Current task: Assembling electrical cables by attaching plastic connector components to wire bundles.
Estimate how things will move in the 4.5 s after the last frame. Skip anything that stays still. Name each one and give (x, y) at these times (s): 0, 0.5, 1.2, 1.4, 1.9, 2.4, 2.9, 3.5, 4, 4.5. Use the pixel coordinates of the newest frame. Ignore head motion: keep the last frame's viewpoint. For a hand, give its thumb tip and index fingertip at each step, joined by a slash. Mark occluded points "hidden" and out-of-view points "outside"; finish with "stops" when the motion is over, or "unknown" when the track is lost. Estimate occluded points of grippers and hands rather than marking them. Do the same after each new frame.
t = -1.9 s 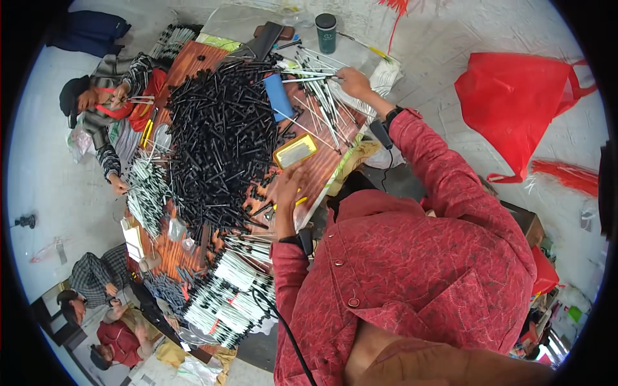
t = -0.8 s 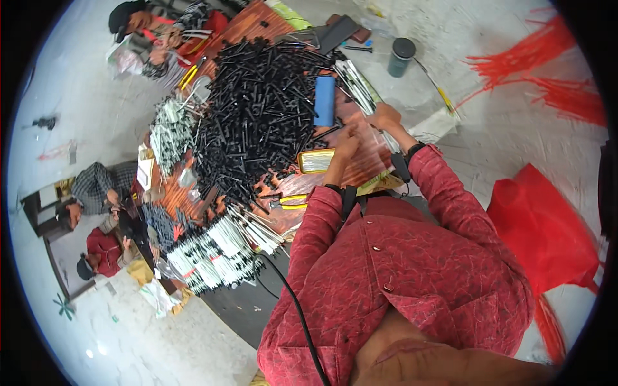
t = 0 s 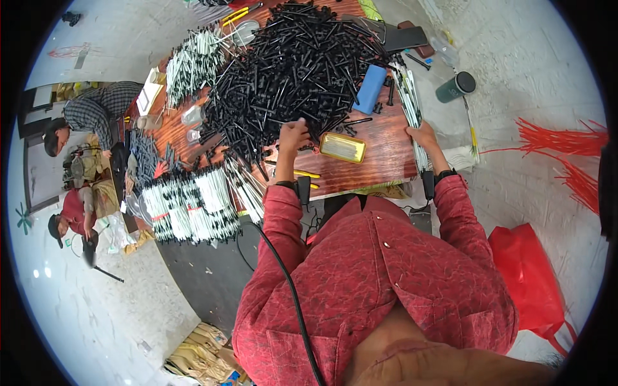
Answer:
bundle of white rods with black connectors: (411, 111) (416, 108) (417, 109) (417, 109) (420, 105) (420, 109) (421, 108) (422, 108) (427, 113) (425, 118)
left hand: (310, 120)/(308, 122) (321, 81)/(299, 73) (291, 122)/(283, 106) (291, 109)/(284, 92) (290, 85)/(288, 62) (252, 101)/(237, 82) (265, 106)/(242, 93) (249, 146)/(228, 137) (290, 134)/(269, 125) (271, 117)/(263, 102)
right hand: (408, 130)/(413, 129) (413, 131)/(417, 128) (414, 131)/(417, 127) (415, 131)/(419, 128) (418, 133)/(422, 130) (418, 133)/(422, 129) (418, 133)/(423, 130) (418, 132)/(423, 129) (425, 139)/(429, 136) (424, 144)/(430, 140)

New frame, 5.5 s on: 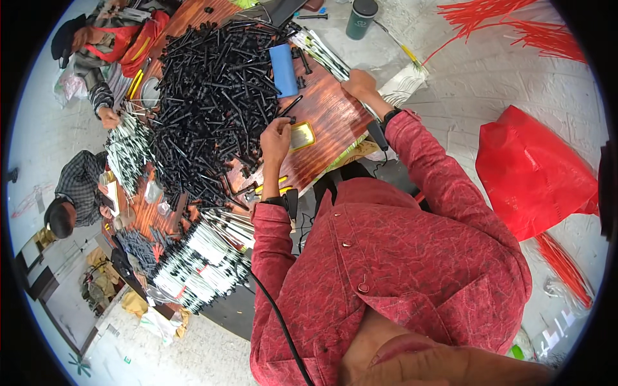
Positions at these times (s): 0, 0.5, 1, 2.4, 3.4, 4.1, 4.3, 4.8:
bundle of white rods with black connectors: (333, 64) (335, 63) (349, 58) (356, 84) (321, 76) (317, 93) stops
left hand: (287, 126)/(286, 120) (303, 122)/(303, 117) (336, 91)/(332, 82) (330, 132)/(331, 126) (319, 111)/(325, 110) (330, 117)/(318, 105) (328, 117)/(316, 105) (326, 121)/(320, 112)
right hand: (345, 84)/(350, 80) (348, 85)/(354, 79) (358, 86)/(362, 81) (336, 91)/(335, 87) (340, 100)/(346, 87) (337, 94)/(335, 92) (341, 75)/(339, 77) (332, 74)/(337, 70)

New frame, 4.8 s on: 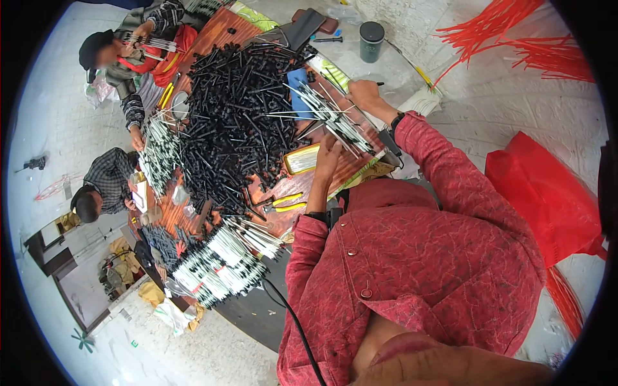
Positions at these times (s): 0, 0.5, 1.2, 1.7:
bundle of white rods with black connectors: (330, 118) (331, 117) (344, 98) (351, 94)
single thin white rod: (343, 91) (346, 77) (349, 57) hidden
left hand: (339, 143)/(335, 133) (340, 138)/(332, 128) (355, 112)/(346, 102) (343, 125)/(344, 117)
right hand: (348, 96)/(353, 92) (348, 99)/(355, 92) (353, 60)/(358, 59) (344, 50)/(347, 45)

